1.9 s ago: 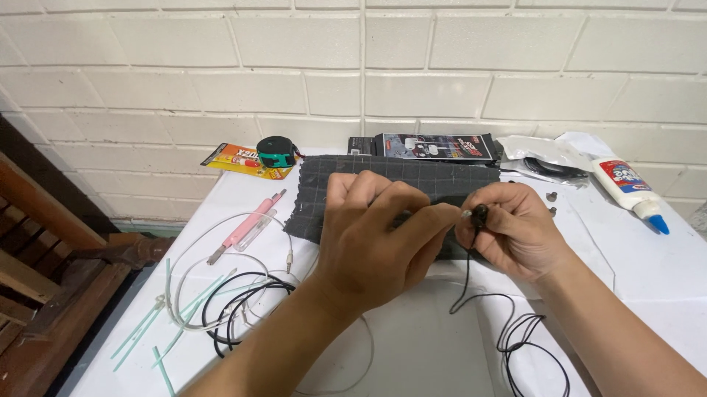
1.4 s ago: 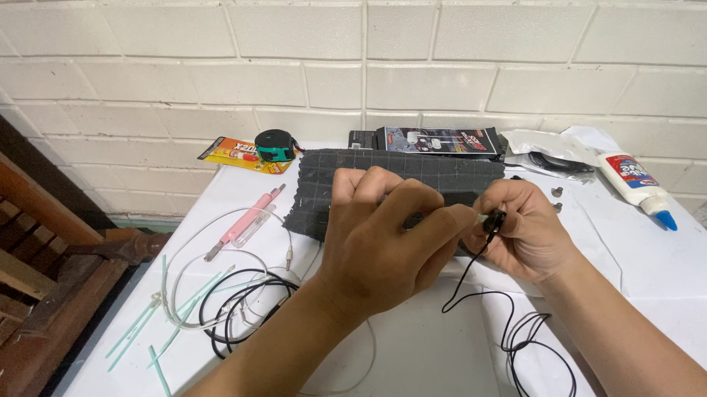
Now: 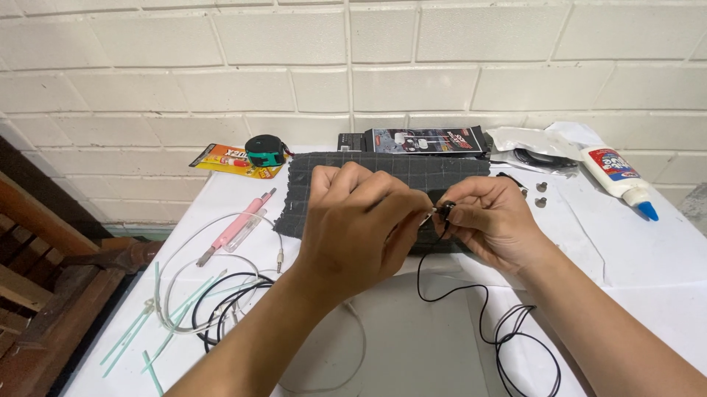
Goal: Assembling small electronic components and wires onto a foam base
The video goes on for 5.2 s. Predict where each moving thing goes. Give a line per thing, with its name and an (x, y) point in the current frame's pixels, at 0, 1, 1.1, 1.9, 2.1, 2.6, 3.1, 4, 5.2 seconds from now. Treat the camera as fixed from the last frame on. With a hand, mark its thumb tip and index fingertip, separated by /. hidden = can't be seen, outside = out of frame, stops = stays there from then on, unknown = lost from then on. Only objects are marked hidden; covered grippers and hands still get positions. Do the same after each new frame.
left hand: (416, 201)/(419, 211) (424, 200)/(420, 206) (423, 198)/(416, 208) (405, 197)/(426, 203) (409, 197)/(420, 198) (415, 200)/(421, 205) (413, 203)/(414, 197) (411, 200)/(399, 212) (134, 335)/(132, 318)
right hand: (447, 212)/(445, 208) (440, 215)/(438, 207) (439, 213)/(436, 208) (440, 206)/(440, 197) (440, 205)/(439, 198) (440, 207)/(437, 200) (429, 215)/(430, 201) (431, 216)/(430, 199) (418, 229)/(415, 218)

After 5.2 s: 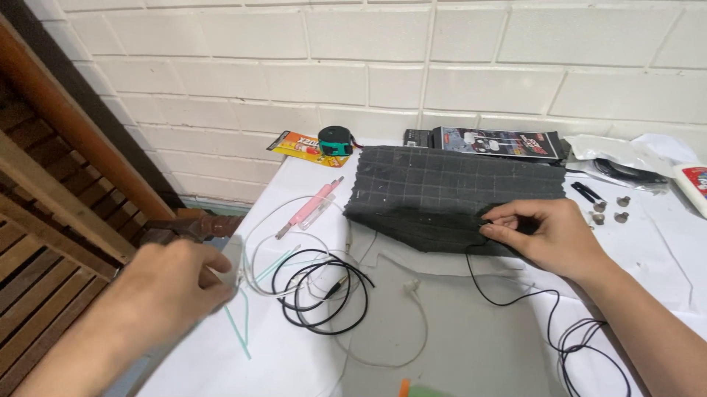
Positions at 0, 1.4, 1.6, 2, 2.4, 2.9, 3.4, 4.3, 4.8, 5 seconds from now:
black wired earphones: (519, 299) (495, 295) (509, 285) (550, 255) (580, 246) (535, 235) (581, 246) (571, 241) stops
dark grey checked cloth: (453, 198) (457, 227) (461, 227) (439, 193) (440, 107) (450, 104) (398, 203) (414, 210) stops
silver-white foil packet: (619, 154) (619, 154) (619, 154) (619, 154) (619, 154) (619, 154) (619, 154) (591, 132) (588, 141) (582, 148)
left hand: (230, 291)/(226, 277) (422, 239)/(438, 243) (418, 247)/(433, 242) (419, 147)/(423, 146) (411, 36)/(427, 27) (476, 5)/(436, 33) (405, 147)/(390, 150) (472, 159)/(477, 144) (479, 167)/(488, 136) (458, 255)/(460, 199)
right hand: (485, 230)/(484, 219) (489, 223)/(487, 217) (484, 225)/(483, 213) (510, 195)/(513, 185) (492, 206)/(496, 200) (469, 240)/(471, 241) (486, 201)/(491, 192) (623, 150)/(613, 142) (619, 154)/(614, 146) (593, 165)/(598, 144)

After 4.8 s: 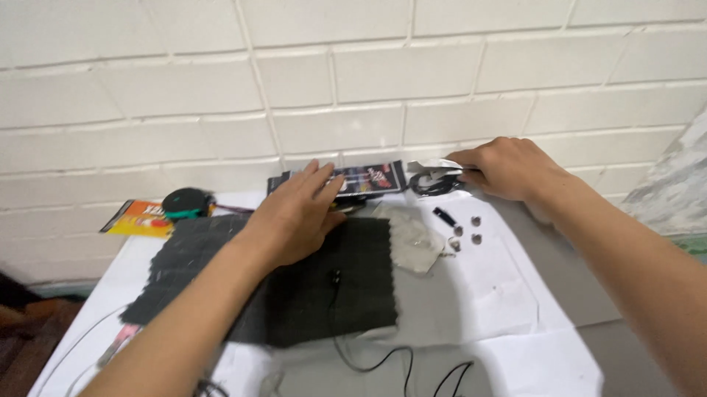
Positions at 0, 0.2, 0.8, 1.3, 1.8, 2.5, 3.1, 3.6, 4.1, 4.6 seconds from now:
black wired earphones: (378, 364) (378, 364) outside (390, 377) (386, 369) (377, 361) (388, 331) (392, 344) stops
dark grey checked cloth: (276, 281) (276, 281) (291, 234) (287, 254) (302, 254) (298, 122) (304, 248) (282, 286) (272, 278) (272, 278)
silver-white foil packet: (439, 168) (433, 176) (445, 177) (456, 178) (456, 178) (456, 178) (456, 178) (456, 178) (466, 173) (464, 145)
white glue bottle with blue cap: (544, 204) (544, 204) (544, 204) (544, 204) (544, 204) (544, 204) (544, 204) (544, 204) (538, 180) (565, 197)
left hand: (340, 215)/(344, 180) (317, 334)/(321, 258) (288, 178)/(305, 187) (242, 185)/(251, 192) (219, 246)/(219, 237) (286, 6)/outside (219, 221)/(222, 215) (184, 308)/(188, 264) (422, 205)/(418, 187) (445, 147)/(439, 151)
right hand: (465, 178)/(461, 168) (443, 193)/(448, 169) (337, 166)/(338, 152) (321, 289)/(323, 287) (340, 286)/(341, 279) (355, 254)/(350, 251) (375, 258)/(382, 250) (328, 294)/(334, 272) (502, 163)/(506, 149) (548, 201)/(563, 154)

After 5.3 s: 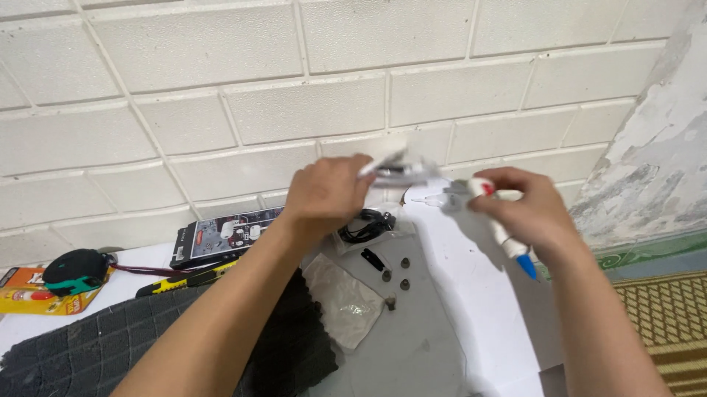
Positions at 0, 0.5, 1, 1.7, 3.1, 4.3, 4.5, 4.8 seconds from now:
dark grey checked cloth: (166, 347) (166, 347) (166, 347) (198, 346) (223, 345) (247, 306) stops
silver-white foil packet: (398, 167) (406, 211) (409, 198) (372, 229) stops
white glue bottle with blue cap: (499, 223) (471, 245) (459, 241) stops
left hand: (371, 172)/(364, 180) (369, 214)/(371, 211) (361, 202)/(366, 201) outside/(227, 354) (101, 386)/(152, 341) unknown
right hand: (470, 204)/(472, 178) (439, 247)/(448, 210) (457, 189)/(469, 174) (330, 277)/(324, 253) (332, 292)/(326, 294) outside outside outside/(194, 350)

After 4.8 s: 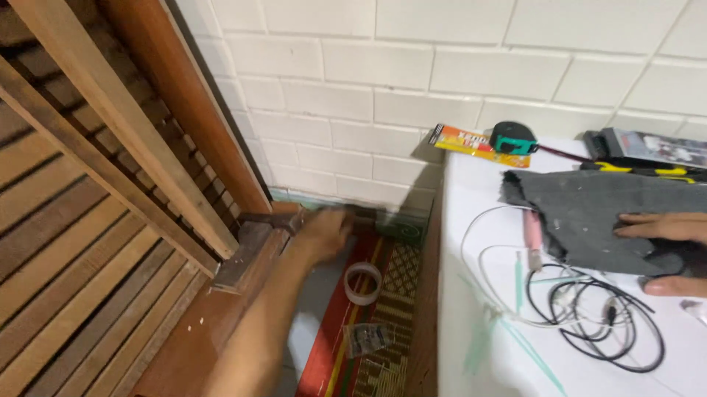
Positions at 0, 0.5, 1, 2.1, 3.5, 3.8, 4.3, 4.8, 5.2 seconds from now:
small clear zip bag with blue label: (369, 337) (375, 328) (456, 206) outside outside (659, 279) (536, 263) (641, 263) outside
mint green cotton swab: hidden hidden hidden hidden (628, 273) (598, 287) (550, 268) (634, 263) outside
mint green cotton swab: hidden hidden hidden hidden hidden hidden hidden (376, 292) (503, 318)
left hand: (343, 229)/(346, 235) (364, 348)/(352, 332) (445, 219)/(435, 218) (365, 257)/(368, 263) (434, 290)/(427, 253) (407, 332)/(410, 320) (380, 369)/(386, 351) (378, 301)/(387, 291) (508, 326)/(494, 300)
right hand: (646, 290)/(617, 228) (645, 290)/(612, 231) (610, 256)/(585, 201) (676, 230)/(668, 234) (613, 303)/(607, 306) (584, 286)/(601, 296) (553, 257)/(543, 253) (646, 250)/(629, 252) outside

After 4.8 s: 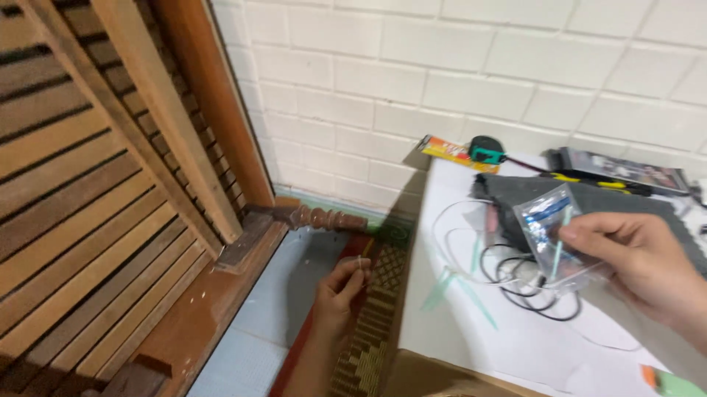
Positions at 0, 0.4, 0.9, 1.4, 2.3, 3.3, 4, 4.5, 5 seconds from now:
dark grey checked cloth: (591, 210) (591, 210) (591, 210) (591, 210) (601, 227) (608, 186) (617, 182) stops
small clear zip bag with blue label: (556, 237) (675, 244) outside outside outside outside outside outside outside
mint green cotton swab: (560, 245) (677, 251) outside outside outside outside outside outside outside
mint green cotton swab: (360, 265) (448, 263) outside outside hidden hidden hidden hidden hidden
left hand: (362, 272)/(370, 264) (450, 268)/(443, 251) outside outside (599, 182)/(574, 168) (685, 211)/(666, 175) (687, 245)/(700, 252) outside outside
right hand: (568, 234)/(558, 237) (691, 243)/(670, 246) outside outside outside outside outside outside outside

